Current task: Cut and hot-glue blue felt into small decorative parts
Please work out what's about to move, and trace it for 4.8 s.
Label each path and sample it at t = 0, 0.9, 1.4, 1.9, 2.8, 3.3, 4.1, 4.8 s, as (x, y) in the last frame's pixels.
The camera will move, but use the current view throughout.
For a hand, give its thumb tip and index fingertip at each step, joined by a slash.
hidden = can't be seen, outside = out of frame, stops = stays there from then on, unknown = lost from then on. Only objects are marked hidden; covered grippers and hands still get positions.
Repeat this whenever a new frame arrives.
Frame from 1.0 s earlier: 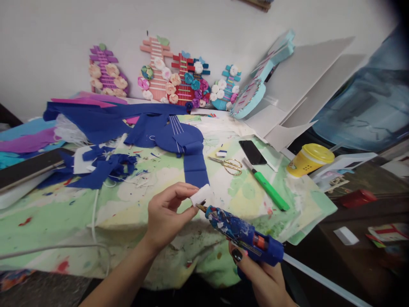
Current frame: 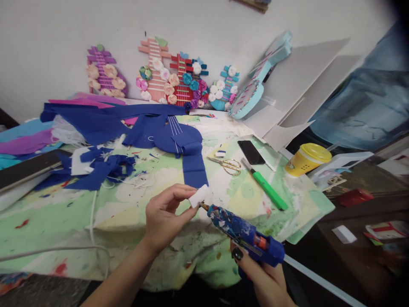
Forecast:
blue hot glue gun: (243, 233) (247, 228) (248, 225) (237, 236) (236, 241) (264, 220) (280, 180) (285, 186)
small white rectangular piece: (199, 195) (198, 196) (199, 197) (202, 200) (203, 200) (199, 198) (177, 182) (189, 184)
left hand: (197, 205)/(197, 197) (198, 205)/(195, 200) (199, 206)/(195, 200) (202, 206)/(199, 202) (203, 207)/(201, 201) (199, 206)/(197, 200) (178, 188)/(178, 179) (185, 192)/(185, 188)
right hand: (237, 254)/(236, 236) (237, 245)/(236, 232) (237, 243)/(232, 227) (227, 249)/(223, 240) (230, 265)/(226, 236) (252, 229)/(249, 216) (277, 178)/(273, 172) (188, 187)/(185, 189)

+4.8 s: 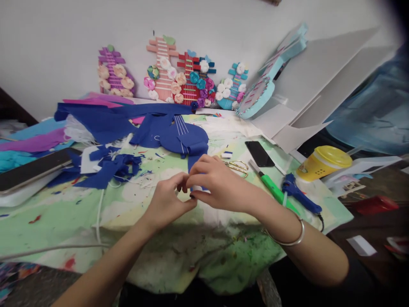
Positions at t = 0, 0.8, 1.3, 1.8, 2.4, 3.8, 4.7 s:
small white rectangular piece: (194, 188) (206, 169) (211, 166) (200, 172) (203, 168) (208, 185) (208, 185)
left hand: (190, 196)/(190, 191) (204, 173)/(207, 159) (198, 166)/(197, 167) (204, 173)/(204, 180) (203, 172)/(205, 169) (209, 186)/(213, 184) (208, 188)/(213, 185)
right hand: (193, 191)/(190, 193) (213, 171)/(210, 173) (216, 170)/(214, 169) (208, 189)/(205, 188) (223, 163)/(218, 163) (217, 171)/(207, 170) (217, 171)/(207, 171)

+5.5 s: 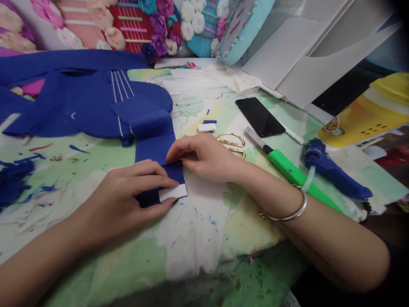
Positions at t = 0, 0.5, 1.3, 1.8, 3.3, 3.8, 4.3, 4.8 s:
small white rectangular piece: (173, 193) (172, 193) (173, 194) (173, 194) (171, 198) (164, 205) (167, 201) (170, 197)
left hand: (172, 198)/(181, 186) (173, 196)/(183, 187) (168, 190)/(181, 192) (167, 191)/(181, 195) (166, 189)/(178, 195) (144, 227)/(171, 209) (182, 228)/(187, 209) (164, 213)/(175, 219)
right hand: (190, 160)/(168, 165) (189, 160)/(167, 165) (188, 162)/(167, 165) (188, 162)/(167, 165) (187, 186)/(183, 188) (174, 205)/(173, 207) (186, 200)/(177, 204) (182, 199)/(176, 195)

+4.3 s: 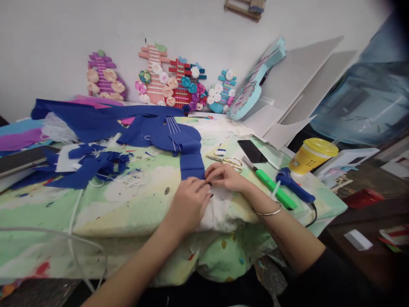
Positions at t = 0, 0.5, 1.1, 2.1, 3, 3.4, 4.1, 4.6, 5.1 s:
small white rectangular piece: (200, 182) (200, 182) (198, 184) (199, 171) hidden hidden hidden (208, 167) (211, 177)
blue felt strip: (192, 162) (192, 162) (195, 163) (195, 159) (194, 157) (195, 154) (203, 153) (208, 153) (205, 168)
left hand: (209, 194)/(210, 188) (196, 191)/(200, 196) (151, 184)/(153, 176) (191, 184)/(192, 184) (197, 193)/(200, 181) (187, 189)/(187, 182) (184, 178)/(189, 181) (185, 176)/(186, 178) (190, 169)/(191, 173)
right hand: (209, 184)/(205, 185) (207, 184)/(204, 181) (207, 189)/(202, 180) (205, 172)/(200, 174) (204, 167)/(202, 169) (221, 163)/(216, 162) unknown

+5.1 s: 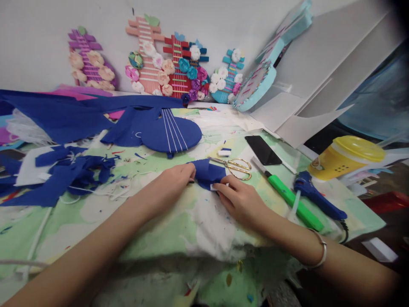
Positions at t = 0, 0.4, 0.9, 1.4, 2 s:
blue felt strip: (207, 173) (202, 174) (202, 176) (196, 174) (212, 165)
left hand: (188, 179)/(189, 184) (177, 160)/(181, 163) unknown
right hand: (221, 192)/(213, 189) (222, 193)/(212, 188) (221, 194)/(213, 191) (207, 183)/(205, 182) (288, 168)/(290, 169)

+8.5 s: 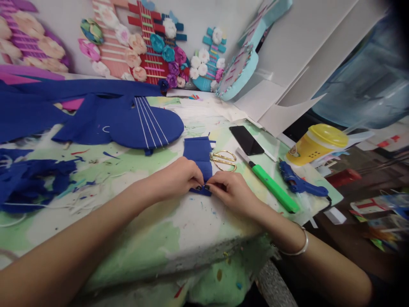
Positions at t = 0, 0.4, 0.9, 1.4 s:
left hand: (198, 183)/(204, 190) (193, 179)/(202, 187) (194, 184)/(196, 190) (197, 193)/(198, 197)

